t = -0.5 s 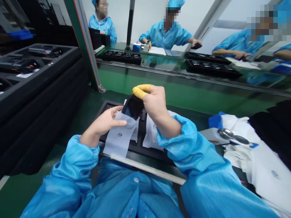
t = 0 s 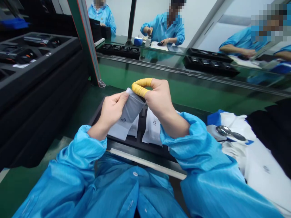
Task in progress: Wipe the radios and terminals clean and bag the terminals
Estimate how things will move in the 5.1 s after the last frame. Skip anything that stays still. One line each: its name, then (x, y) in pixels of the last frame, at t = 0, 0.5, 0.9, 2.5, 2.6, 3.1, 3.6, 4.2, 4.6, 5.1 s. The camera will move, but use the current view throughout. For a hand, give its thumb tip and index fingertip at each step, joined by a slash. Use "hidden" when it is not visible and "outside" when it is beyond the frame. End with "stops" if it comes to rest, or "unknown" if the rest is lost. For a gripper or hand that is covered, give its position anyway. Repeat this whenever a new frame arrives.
white plastic bag: (126, 115) (125, 98) (111, 110) hidden hidden hidden hidden hidden hidden hidden
black handheld terminal: (131, 108) (121, 106) (111, 111) hidden hidden hidden hidden hidden hidden hidden
black foam tray: hidden hidden hidden outside outside hidden hidden (162, 119) (151, 117) (154, 115)
black two-way radio: hidden hidden hidden hidden hidden hidden hidden (191, 130) (176, 129) (185, 129)
black two-way radio: hidden hidden hidden outside outside outside outside (157, 118) (148, 119) (155, 118)
black two-way radio: hidden hidden hidden outside outside hidden outside (136, 110) (130, 111) (132, 110)
black two-way radio: hidden hidden hidden outside outside hidden outside (117, 104) (114, 103) (112, 102)
left hand: (132, 91)/(132, 102) (118, 67)/(113, 91) (110, 89)/(111, 96) outside outside outside outside (138, 131)/(142, 133) (135, 121)/(128, 127) (101, 106)/(97, 113)
right hand: (132, 85)/(132, 86) (149, 79)/(144, 80) (163, 91)/(161, 84) unknown

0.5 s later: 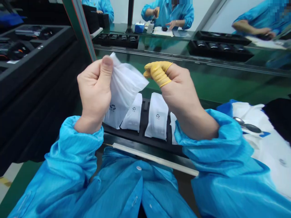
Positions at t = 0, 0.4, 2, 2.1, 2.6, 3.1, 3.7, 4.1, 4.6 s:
white plastic bag: (122, 91) (112, 105) hidden hidden hidden hidden hidden hidden hidden
black handheld terminal: (118, 100) (112, 106) hidden hidden hidden hidden hidden hidden hidden
black foam tray: hidden hidden hidden hidden hidden hidden (165, 112) (153, 111) (156, 108)
black two-way radio: hidden hidden hidden hidden hidden hidden (197, 122) (181, 122) (191, 122)
black two-way radio: hidden hidden hidden hidden hidden hidden (160, 111) (151, 113) (158, 112)
black two-way radio: hidden hidden hidden hidden hidden hidden (137, 104) (131, 105) (133, 104)
left hand: (111, 54)/(109, 83) (109, 83)/(111, 90) outside outside outside unknown
right hand: (149, 68)/(144, 70) (165, 80)/(162, 72) unknown

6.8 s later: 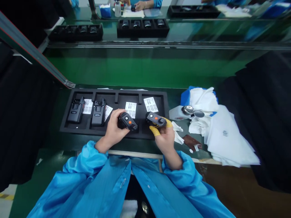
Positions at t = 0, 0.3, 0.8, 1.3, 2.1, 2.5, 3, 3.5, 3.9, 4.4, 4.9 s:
black two-way radio: (156, 121) (154, 120) (158, 119) (155, 119) (152, 100) stops
black two-way radio: (128, 122) (126, 119) (121, 111) (129, 114) (127, 101) stops
black two-way radio: (99, 113) (99, 113) (99, 113) (99, 113) (99, 113) (99, 113) (94, 111) (93, 110) (103, 109) (116, 115) (116, 114)
black two-way radio: (76, 111) (76, 111) (76, 111) (76, 111) (76, 111) (76, 109) (79, 109) (84, 109) (74, 105) (93, 118) (85, 113)
left hand: (127, 124)/(124, 112) (132, 124)/(125, 109) (120, 120)/(125, 104) (135, 133)/(122, 100) (121, 105)/(118, 96) (83, 115)/(69, 103) (83, 116)/(75, 105) (84, 117)/(75, 100) (78, 113)/(78, 106) (93, 120)/(79, 109) (91, 115)/(86, 109)
right hand: (150, 126)/(155, 117) (150, 126)/(154, 115) (158, 120)/(154, 121) (156, 121)/(152, 119) (153, 104)/(158, 95) (104, 123)/(111, 112) (90, 125)/(96, 108) (90, 119)/(94, 110) (98, 120)/(103, 108) (109, 126)/(116, 114) (114, 122)/(118, 107)

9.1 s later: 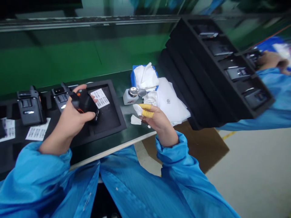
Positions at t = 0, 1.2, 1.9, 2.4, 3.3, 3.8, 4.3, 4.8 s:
black two-way radio: (85, 103) (91, 120) (90, 121) (93, 122) (101, 125) (101, 125) (100, 124) (98, 128)
small white wipe: (137, 110) (120, 119) (120, 119) (139, 110) (94, 118) (90, 118) (94, 112) (90, 126)
left hand: (98, 112)/(88, 90) (103, 125)/(95, 111) (104, 125)/(95, 111) (103, 127)/(97, 109) (103, 131)/(99, 114) (104, 130)/(99, 114) (103, 129)/(98, 113) (106, 133)/(101, 117)
right hand: (138, 112)/(135, 107) (126, 114)/(123, 108) (146, 111)/(144, 107) (145, 112)/(140, 112) (114, 117)/(103, 119) (106, 119)/(104, 123) (108, 113)/(109, 121) (103, 125)/(99, 132)

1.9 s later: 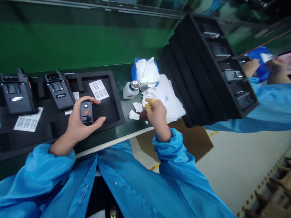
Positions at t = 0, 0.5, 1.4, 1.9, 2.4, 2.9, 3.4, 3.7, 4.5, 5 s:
black two-way radio: (88, 113) (92, 114) (100, 117) (100, 118) (99, 116) (97, 121) (99, 120) (99, 119) (97, 84) (93, 83)
small white wipe: (138, 107) (139, 105) (101, 107) (96, 107) (100, 102) (93, 117) (105, 106) (93, 106) (122, 105) (105, 103)
left hand: (104, 117)/(96, 102) (103, 120)/(97, 100) (103, 124)/(99, 105) (104, 122)/(99, 105) (102, 122)/(99, 104) (106, 125)/(101, 108) (103, 123)/(100, 107) (104, 123)/(100, 106) (99, 78)/(84, 61) (73, 97)/(43, 71)
right hand: (146, 106)/(144, 102) (145, 107)/(139, 107) (117, 109)/(105, 110) (109, 110)/(105, 115) (111, 105)/(110, 113) (104, 116)/(99, 124) (117, 107)/(107, 112) (106, 109)/(97, 114) (132, 112)/(121, 108) (116, 106)/(104, 102)

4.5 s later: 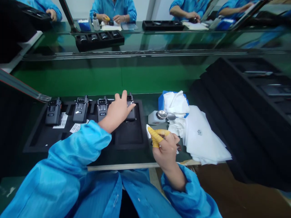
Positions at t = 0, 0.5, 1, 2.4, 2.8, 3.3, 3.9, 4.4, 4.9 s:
black two-way radio: (103, 108) (105, 111) (104, 133) (102, 136) (103, 135) (105, 135) (105, 113) (105, 109) (105, 109)
black two-way radio: (81, 110) (81, 110) (81, 110) (81, 110) (81, 110) (81, 110) (81, 110) (82, 109) (75, 122)
small white wipe: (149, 131) (136, 126) (108, 126) (97, 127) (112, 123) (108, 131) (127, 131) (127, 131) (116, 125)
left hand: (132, 105)/(124, 92) (110, 116)/(99, 97) (104, 141)/(106, 123) (107, 139)/(105, 126) (106, 138)/(104, 126) (107, 139)/(108, 126) (110, 108)/(101, 97) (93, 106)/(81, 94) (80, 127)/(74, 109)
right hand: (157, 139)/(147, 133) (144, 131)/(135, 126) (118, 128)/(107, 127) (108, 130)/(105, 135) (120, 127)/(115, 132) (118, 133)/(110, 137) (136, 137)/(129, 138) (135, 136)/(129, 137) (123, 128)/(115, 128)

